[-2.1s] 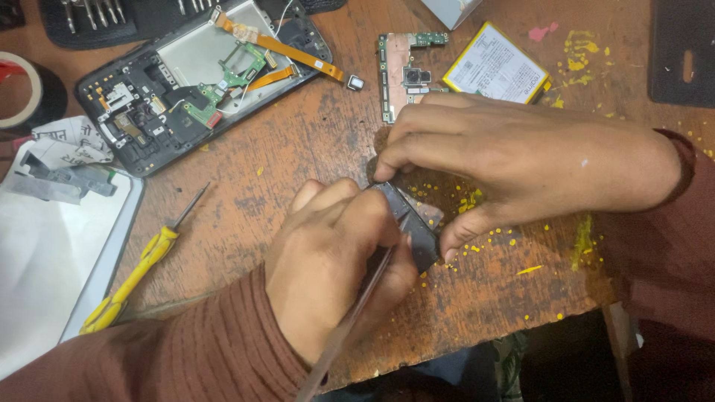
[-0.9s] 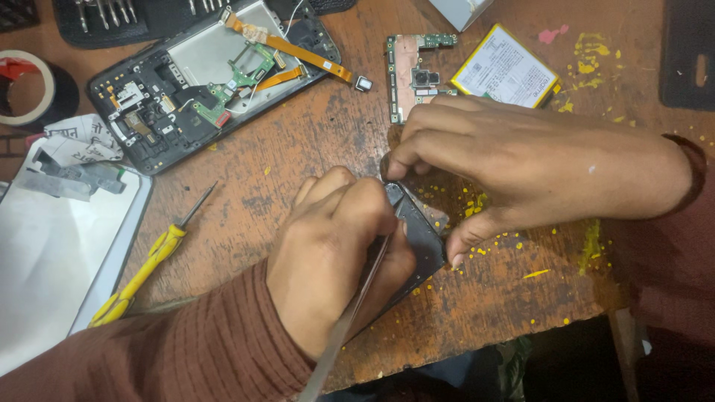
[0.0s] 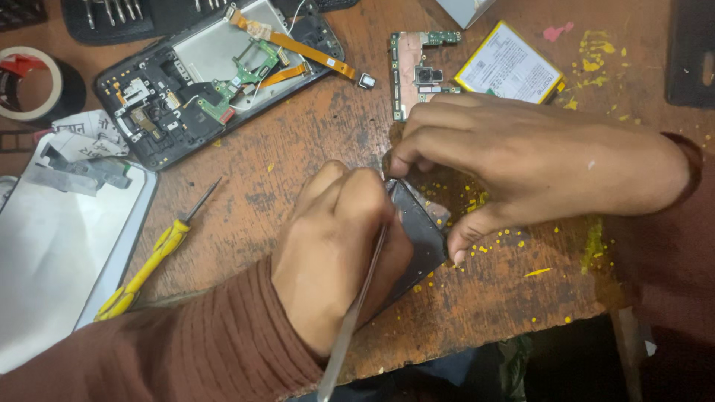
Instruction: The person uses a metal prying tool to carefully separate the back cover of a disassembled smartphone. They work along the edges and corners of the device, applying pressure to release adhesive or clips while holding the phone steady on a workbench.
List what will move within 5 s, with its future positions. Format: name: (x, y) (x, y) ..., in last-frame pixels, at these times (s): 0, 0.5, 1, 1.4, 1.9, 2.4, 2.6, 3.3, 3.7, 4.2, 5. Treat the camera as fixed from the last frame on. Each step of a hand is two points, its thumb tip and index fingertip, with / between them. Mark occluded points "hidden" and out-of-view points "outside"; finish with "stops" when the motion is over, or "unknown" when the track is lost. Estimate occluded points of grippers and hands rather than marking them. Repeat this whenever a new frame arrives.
metal tweezers: (360, 299) (360, 307) (362, 307) (370, 308) (372, 309) (372, 305) (371, 304) (367, 304) (367, 302) (373, 300) (373, 299)
left hand: (400, 226)/(390, 214) (400, 245)/(390, 228) (402, 248)/(390, 233) (401, 248)/(390, 228) (398, 250)/(390, 230) (399, 240)/(388, 226) (400, 237)/(389, 226) (404, 250)/(393, 240) (407, 251)/(394, 228) (408, 249)/(393, 230) (405, 238)/(399, 221)
right hand: (460, 267)/(406, 169) (458, 271)/(407, 173) (460, 270)/(408, 174) (458, 270)/(405, 177) (458, 269)/(411, 175) (461, 271)/(409, 170) (449, 262)/(410, 176) (425, 198)/(432, 168) (441, 213)/(408, 161) (444, 217)/(418, 176) (435, 205)/(422, 175)

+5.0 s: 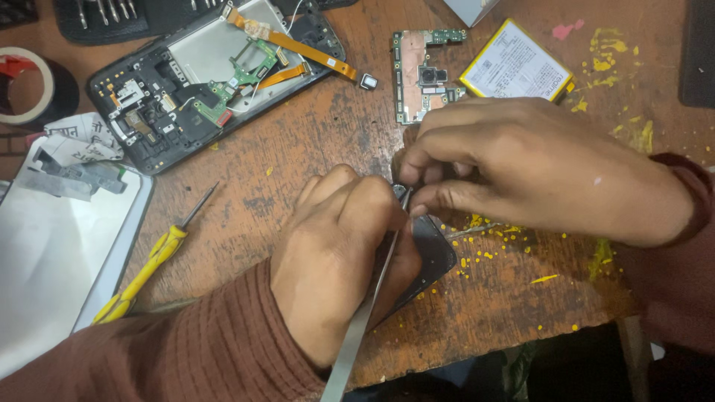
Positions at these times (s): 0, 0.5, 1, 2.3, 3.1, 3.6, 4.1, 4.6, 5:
black phone back cover: (429, 248) (425, 234) (387, 220) (388, 230) (387, 230) (389, 227) (392, 227) (401, 222) (407, 251)
metal tweezers: (369, 301) (365, 295) (404, 355) (395, 369) (392, 370) (382, 372) (371, 371) (342, 323) (364, 295)
left hand: (401, 240)/(396, 224) (401, 253)/(384, 235) (417, 342)/(410, 334) (418, 358)/(410, 342) (415, 360)/(407, 344) (417, 359)/(400, 343) (403, 360)/(391, 345) (396, 332)/(371, 313) (371, 325)/(385, 284)
right hand: (433, 206)/(421, 176) (423, 196)/(428, 185) (419, 194)/(433, 178) (414, 190)/(426, 183) (426, 196)/(421, 197) (474, 184)/(470, 206) (435, 171)/(410, 143) (432, 222)/(399, 180) (443, 247)/(427, 198)

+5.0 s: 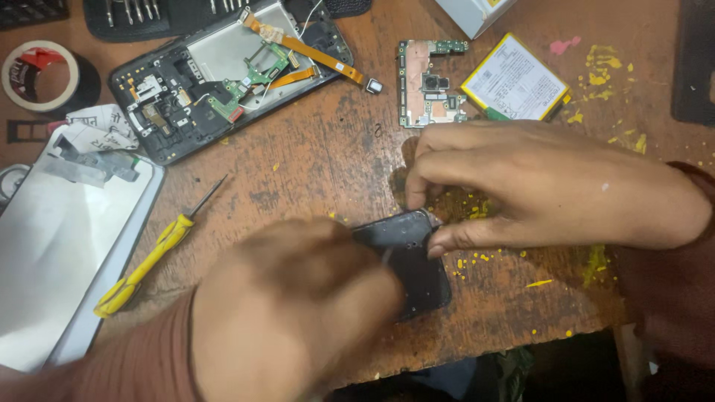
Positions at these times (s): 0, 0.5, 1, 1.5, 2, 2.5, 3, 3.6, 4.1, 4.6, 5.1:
black phone back cover: (402, 259) (322, 200) (317, 191) (309, 194) (310, 193) (313, 195) (309, 195) (309, 194) (312, 193) (308, 196) (307, 196)
metal tweezers: (355, 301) (329, 326) (357, 340) (369, 354) (366, 355) (373, 352) (366, 345) (368, 350) (370, 353) (367, 361) (373, 345)
left hand: (361, 332)/(377, 291) (380, 287)/(392, 256) (398, 295)/(390, 290) (408, 309)/(399, 296) (409, 313)/(398, 301) (410, 320)/(404, 296) (409, 303)/(396, 286) (408, 305)/(401, 293) (409, 311)/(403, 295) (414, 300)/(400, 288) (407, 307)/(401, 289)
right hand: (440, 257)/(426, 207) (451, 278)/(443, 243) (469, 277)/(358, 202) (438, 243)/(350, 208) (445, 236)/(352, 208) (433, 241)/(354, 209) (431, 233)/(353, 206) (461, 269)/(346, 208) (482, 225)/(350, 211) (475, 233)/(356, 210) (472, 251)/(363, 209)

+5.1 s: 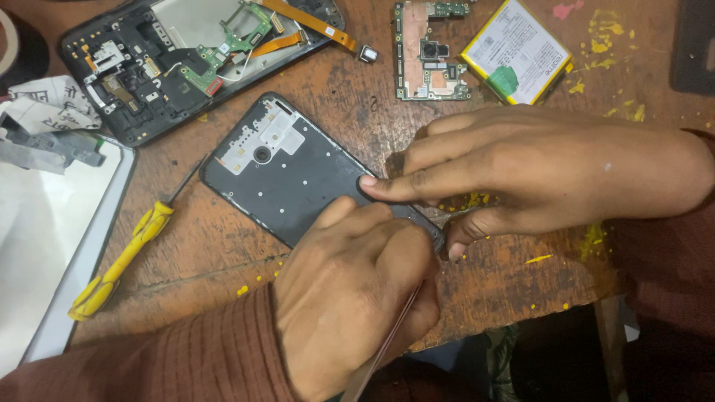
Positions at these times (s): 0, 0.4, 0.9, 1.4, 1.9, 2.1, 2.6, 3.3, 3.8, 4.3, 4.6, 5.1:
metal tweezers: (391, 333) (391, 344) (389, 344) (390, 346) (389, 343) (391, 344) (387, 363) (388, 344) (387, 366) (387, 360) stops
left hand: (422, 291)/(419, 274) (425, 295)/(424, 276) (426, 301)/(426, 278) (428, 296)/(426, 274) (425, 292)/(416, 277) (423, 299)/(420, 276) (431, 290)/(435, 258) (418, 292)/(412, 270) (431, 281)/(426, 261) (422, 295)/(435, 257) (431, 285)/(425, 259) (427, 286)/(432, 256)
right hand: (476, 229)/(367, 191) (476, 216)/(369, 192) (479, 206)/(367, 195) (481, 204)/(367, 196) (478, 217)/(360, 196) (479, 215)/(359, 197) (470, 226)/(366, 197) (477, 225)/(378, 194) (471, 222)/(369, 197) (468, 222)/(368, 196) (473, 226)/(369, 196) (472, 228)/(368, 193)

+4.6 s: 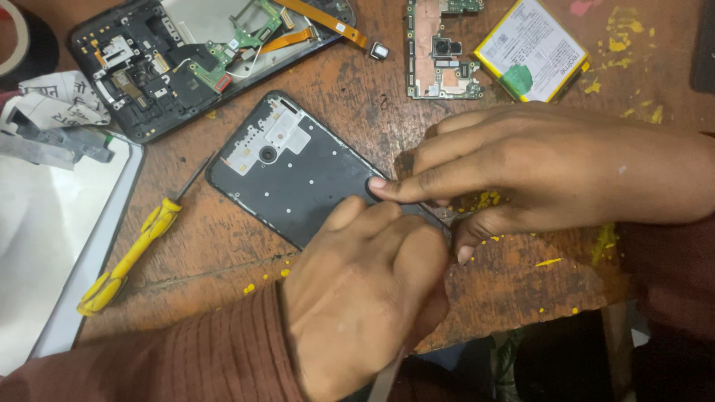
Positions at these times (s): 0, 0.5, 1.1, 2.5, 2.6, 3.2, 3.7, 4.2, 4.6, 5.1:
metal tweezers: (393, 363) (397, 360) (397, 353) (396, 366) (395, 366) (398, 362) (397, 360) (395, 321) (392, 329) (392, 330)
left hand: (438, 286)/(434, 259) (435, 287)/(441, 257) (434, 296)/(431, 269) (438, 284)/(442, 259) (438, 284)/(441, 256) (436, 290)/(438, 261) (433, 296)/(424, 270) (432, 277)/(428, 265) (415, 275)/(408, 278) (422, 281)/(417, 279)
right hand: (480, 227)/(376, 195) (480, 228)/(376, 192) (485, 218)/(395, 194) (481, 234)/(394, 197) (483, 233)/(394, 195) (480, 225)/(401, 197) (485, 225)/(402, 193) (470, 238)/(454, 225) (450, 202)/(443, 181) (464, 250)/(380, 171)

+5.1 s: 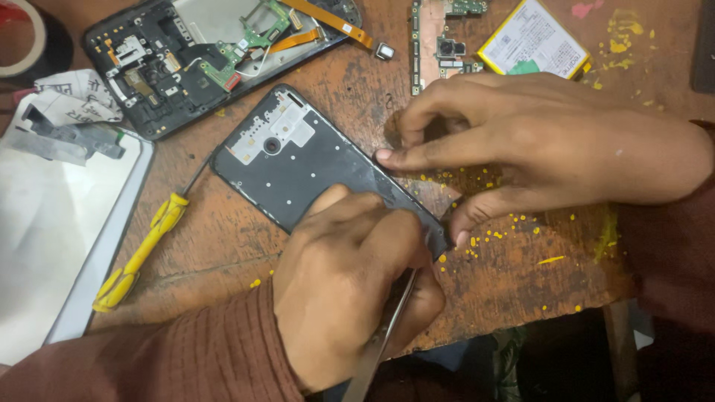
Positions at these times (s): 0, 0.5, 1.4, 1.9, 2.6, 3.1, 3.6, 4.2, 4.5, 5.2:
metal tweezers: (388, 324) (391, 327) (394, 331) (389, 342) (390, 341) (393, 333) (390, 339) (391, 338) (392, 331) (396, 332)
left hand: (419, 276)/(413, 273) (423, 287)/(417, 276) (429, 280)/(421, 265) (425, 280)/(412, 263) (427, 285)/(415, 272) (428, 285)/(414, 266) (424, 283)/(414, 265) (427, 285)/(412, 265) (426, 283)/(411, 263) (433, 288)/(423, 269)
right hand: (461, 247)/(378, 168) (450, 224)/(382, 175) (446, 227)/(382, 180) (462, 236)/(389, 185) (465, 235)/(390, 182) (474, 234)/(394, 186) (466, 245)/(400, 192) (466, 246)/(401, 194) (466, 246)/(403, 193) (469, 246)/(395, 192)

